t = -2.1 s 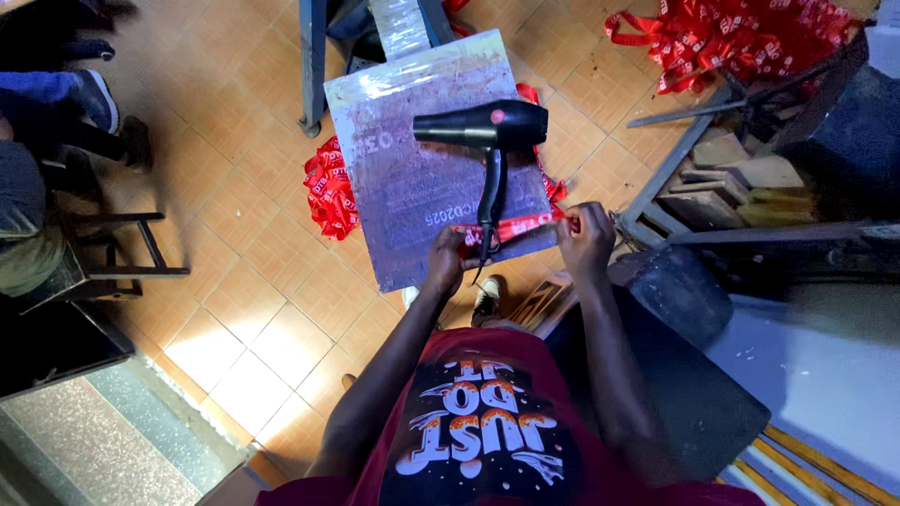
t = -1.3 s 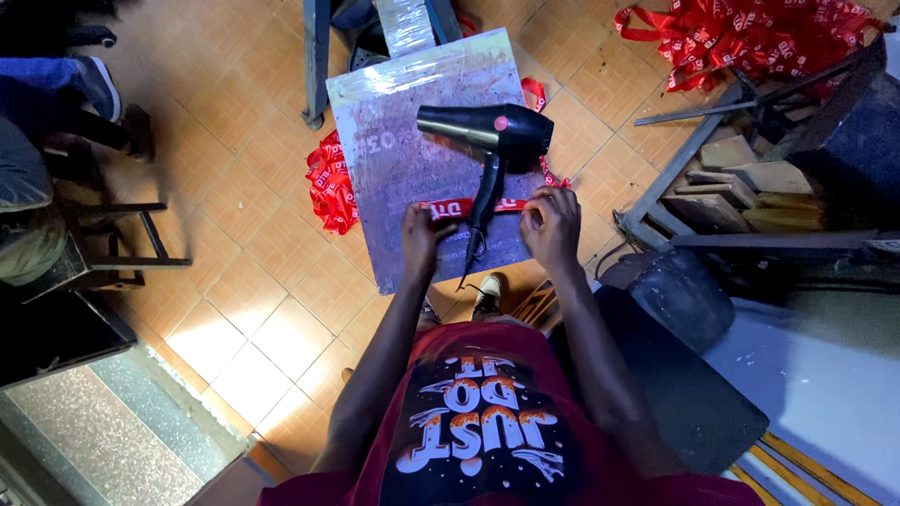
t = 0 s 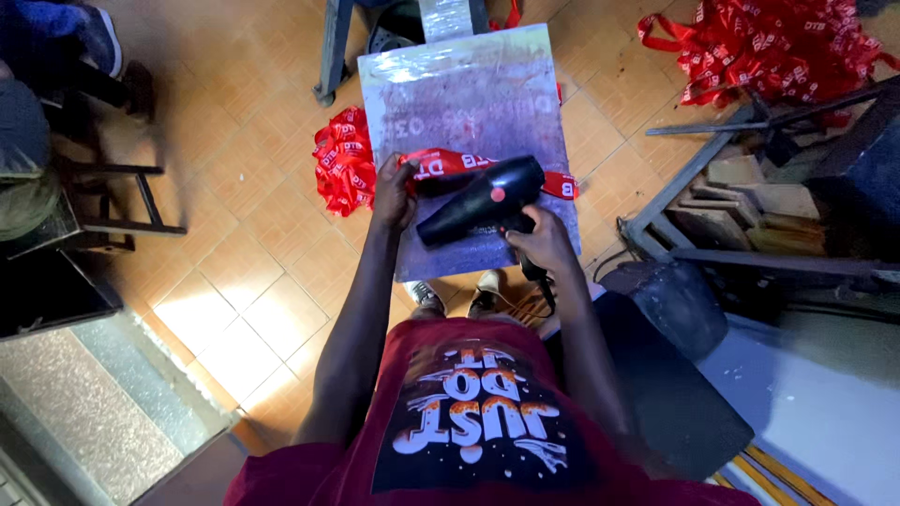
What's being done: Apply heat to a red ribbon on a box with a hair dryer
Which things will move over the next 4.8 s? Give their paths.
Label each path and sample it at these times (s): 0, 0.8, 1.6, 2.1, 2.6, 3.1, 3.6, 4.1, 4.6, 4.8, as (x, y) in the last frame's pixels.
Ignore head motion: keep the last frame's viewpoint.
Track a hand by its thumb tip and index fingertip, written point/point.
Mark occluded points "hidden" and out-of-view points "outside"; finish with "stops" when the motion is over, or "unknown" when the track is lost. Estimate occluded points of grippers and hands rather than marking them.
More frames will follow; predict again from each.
black hair dryer: (492, 201) (498, 222) (498, 222) (498, 222) (498, 222) (498, 222) (507, 217) (505, 184) (452, 198) (465, 195)
red ribbon with white lettering: (464, 163) (468, 167) (493, 164) (472, 183) (466, 185) (475, 186) (477, 185) (424, 198) (504, 171) (513, 168)
left hand: (419, 159)/(409, 164) (453, 167)/(445, 165) (409, 174)/(407, 175) (388, 198)/(384, 199) (380, 203)/(377, 206) (385, 202)/(377, 205) (393, 203)/(386, 209) stops
right hand: (506, 237)/(514, 219) (483, 168)/(487, 165) (579, 137)/(580, 135) (553, 158)/(557, 156) (548, 156)/(551, 151) (548, 223)/(545, 221) (512, 255)/(532, 242) (488, 225)/(502, 207) (449, 232)/(468, 220) (460, 227)/(484, 223)

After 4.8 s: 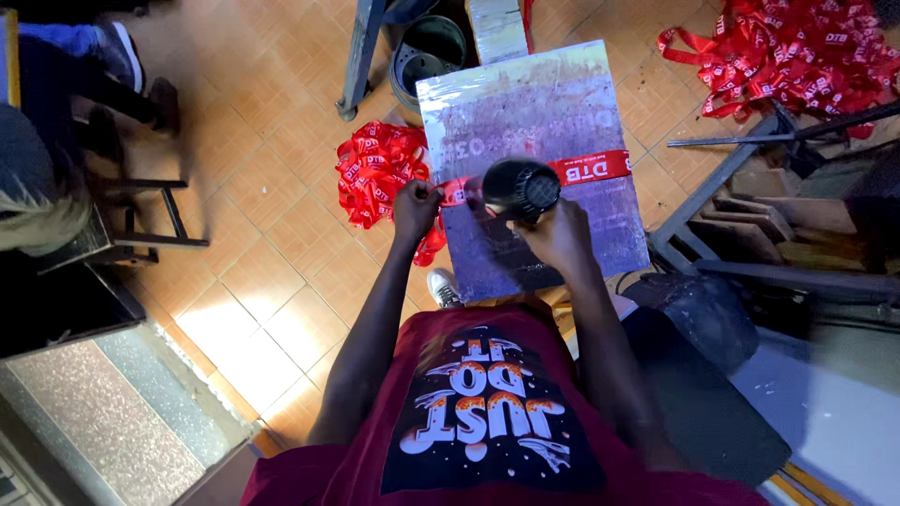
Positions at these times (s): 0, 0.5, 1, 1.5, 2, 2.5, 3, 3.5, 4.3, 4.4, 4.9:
black hair dryer: (517, 193) (533, 169) (498, 186) (512, 174) (528, 180) (550, 171) (594, 169) (532, 180) (529, 180) (542, 184) (519, 179)
red ribbon with white lettering: (565, 171) (486, 187) (548, 174) (558, 169) (570, 170) (501, 184) (519, 181) (576, 167) (576, 166) (498, 184) (567, 167)
left hand: (439, 190)/(434, 193) (440, 191)/(436, 193) (441, 192)/(436, 194) (448, 190)/(441, 186) (438, 193)/(429, 182) (468, 188)/(456, 172) (461, 189)/(454, 187) (463, 184)/(453, 181) stops
right hand: (511, 224)/(536, 222) (532, 207)/(546, 205) (505, 218)/(529, 213) (515, 205)/(537, 201) (530, 210)/(553, 209) (550, 204)/(576, 202) (587, 204)/(605, 211) (538, 213)/(560, 206) (532, 211)/(560, 207) (539, 214)/(572, 213) (516, 210)/(550, 208)

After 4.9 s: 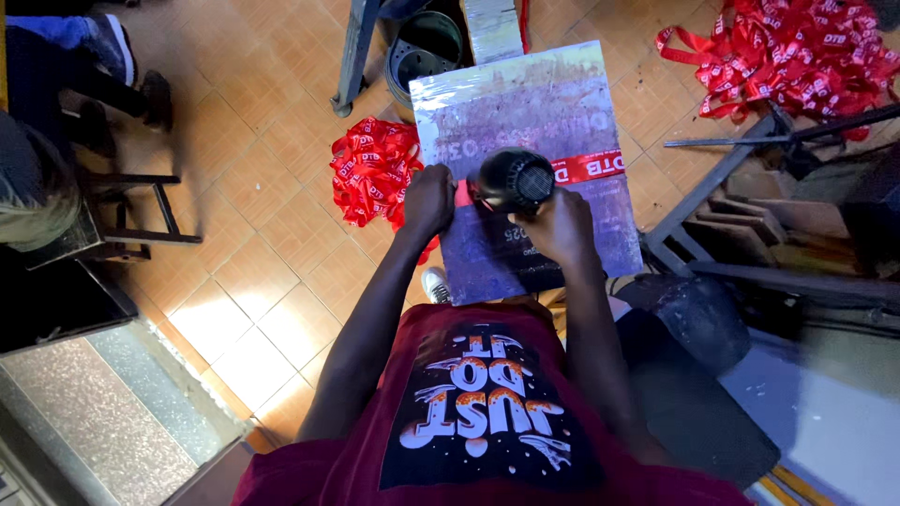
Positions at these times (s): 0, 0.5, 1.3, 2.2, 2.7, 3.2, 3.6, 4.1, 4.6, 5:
black hair dryer: (513, 183) (563, 188) (584, 168) (556, 173) (584, 180) (558, 184) (574, 188) (592, 168) (580, 164) (556, 173)
red ribbon with white lettering: (562, 170) (503, 184) (517, 180) (502, 185) (519, 180) (505, 184) (517, 181) (520, 180) (522, 183) (502, 188)
left hand: (453, 182)/(447, 183) (474, 186)/(462, 179) (447, 192)/(442, 188) (479, 177)/(472, 174) (479, 176)/(473, 175) (479, 176)/(472, 175) (482, 178)/(472, 174) (441, 187)/(437, 184) (486, 185)/(480, 181) (483, 185)/(471, 180)
right hand: (510, 215)/(544, 212) (562, 213)/(585, 202) (580, 196)/(596, 207) (551, 207)/(581, 204) (582, 210)/(609, 203) (560, 216)/(587, 206) (572, 219)/(607, 209) (587, 197)/(610, 202) (577, 200)/(599, 199) (557, 206)/(576, 197)

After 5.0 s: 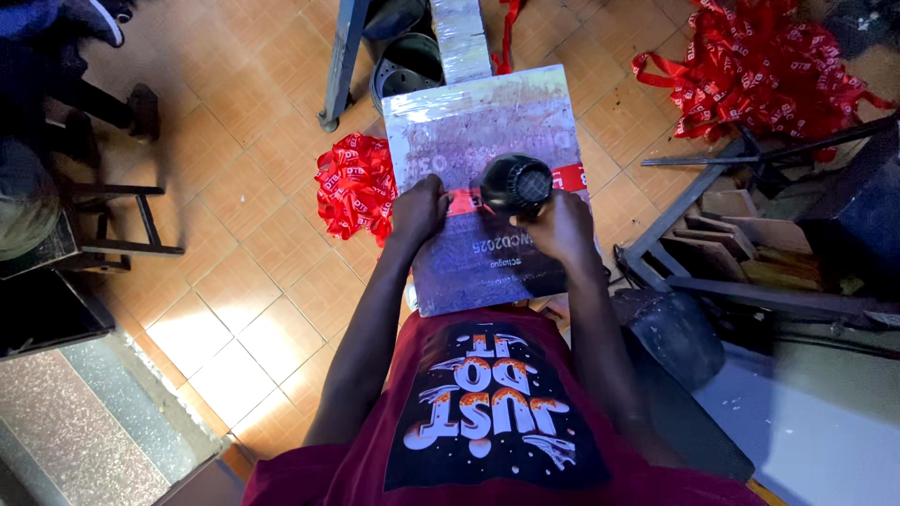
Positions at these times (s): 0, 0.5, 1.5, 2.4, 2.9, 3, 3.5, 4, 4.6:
black hair dryer: (515, 187) (533, 191) (519, 197) (546, 185) (538, 180) (549, 181) (517, 191) stops
red ribbon with white lettering: (468, 201) (485, 196) (474, 198) (486, 198) (488, 195) (490, 197) (474, 200) stops
left hand: (449, 198)/(438, 193) (444, 194)/(437, 191) (457, 201)/(448, 192) (428, 203)/(424, 202) (454, 197)/(452, 190) (448, 196)/(446, 193) (448, 189)/(445, 190) stops
right hand: (515, 218)/(535, 210) (532, 223)/(558, 217) (517, 223)/(546, 218) (540, 217)/(570, 215) (537, 215)/(562, 210) (547, 213)/(571, 209) (522, 222)/(543, 208) (515, 226)/(540, 217) (520, 223)/(543, 217)

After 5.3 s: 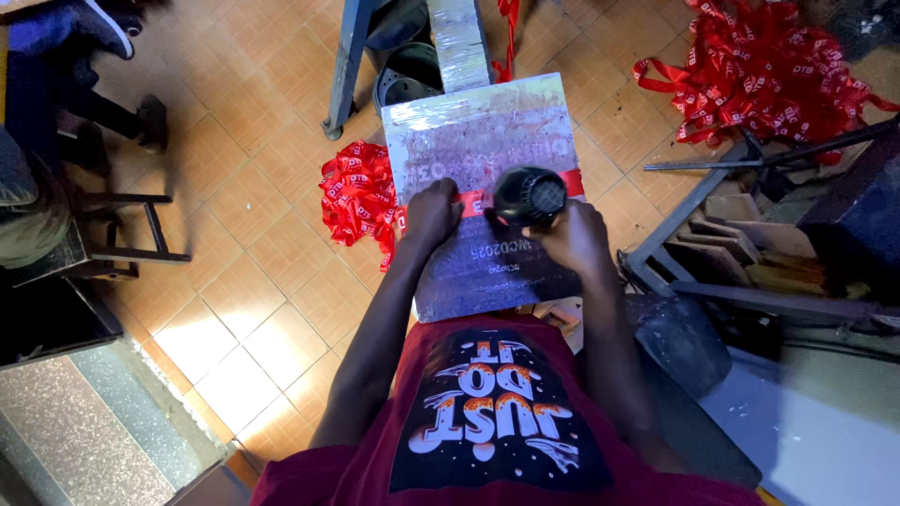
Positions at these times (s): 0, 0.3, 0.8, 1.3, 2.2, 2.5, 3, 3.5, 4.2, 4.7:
black hair dryer: (527, 200) (544, 194) (530, 190) (539, 191) (503, 197) (534, 197) (507, 187) (523, 187) (539, 188) (518, 184)
red ribbon with white lettering: (477, 202) (484, 201) (480, 203) (478, 204) (456, 203) (482, 196) (461, 199) (473, 198) (485, 197) (472, 196)
left hand: (461, 207)/(454, 194) (456, 204)/(454, 197) (465, 201)/(457, 195) (445, 194)/(439, 197) (441, 201)/(439, 189) (440, 201)/(438, 188) (443, 197)/(439, 185) (447, 198)/(440, 186) (466, 203)/(464, 194) (454, 197)/(446, 189)
right hand: (524, 230)/(548, 223) (537, 228)/(563, 230) (526, 219)/(554, 220) (533, 223)/(549, 233) (506, 227)/(530, 216) (530, 230)/(562, 222) (513, 213)/(531, 208) (520, 218)/(540, 215) (539, 220)/(559, 213) (520, 214)/(536, 206)

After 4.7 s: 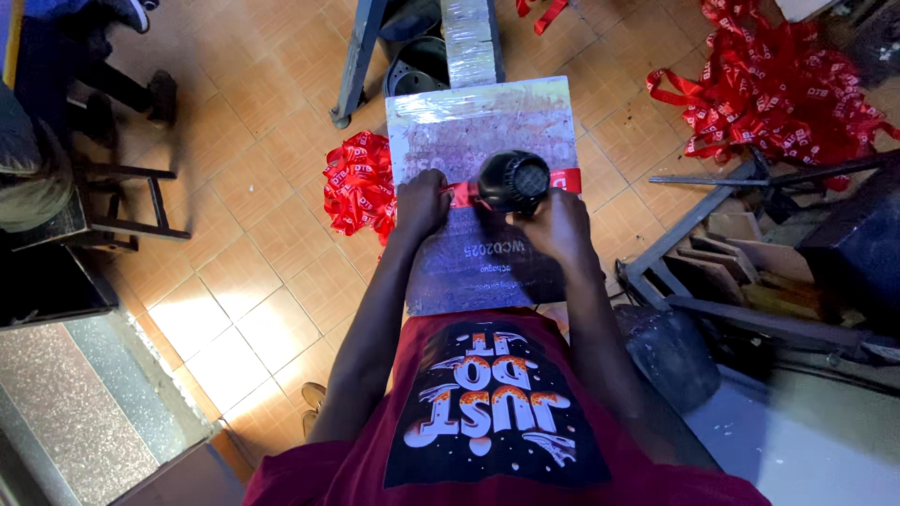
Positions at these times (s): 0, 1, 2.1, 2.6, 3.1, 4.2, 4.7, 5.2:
black hair dryer: (512, 184) (526, 174) (522, 188) (553, 187) (547, 188) (528, 194) (519, 178) (545, 188)
red ribbon with white lettering: (468, 194) (478, 192) (474, 193) (492, 191) (489, 196) (480, 198) (476, 198) (490, 197)
left hand: (450, 194)/(443, 185) (450, 190)/(442, 186) (450, 190)/(442, 187) (460, 199)/(454, 190) (427, 202)/(425, 197) (442, 189)/(437, 188) (442, 192)/(438, 188) (443, 197)/(436, 188)
right hand: (512, 214)/(529, 208) (522, 205)/(548, 202) (515, 221)/(542, 219) (543, 220)/(569, 220) (542, 221)/(564, 221) (527, 228)/(553, 221) (521, 211)/(537, 204) (543, 226)/(564, 221)

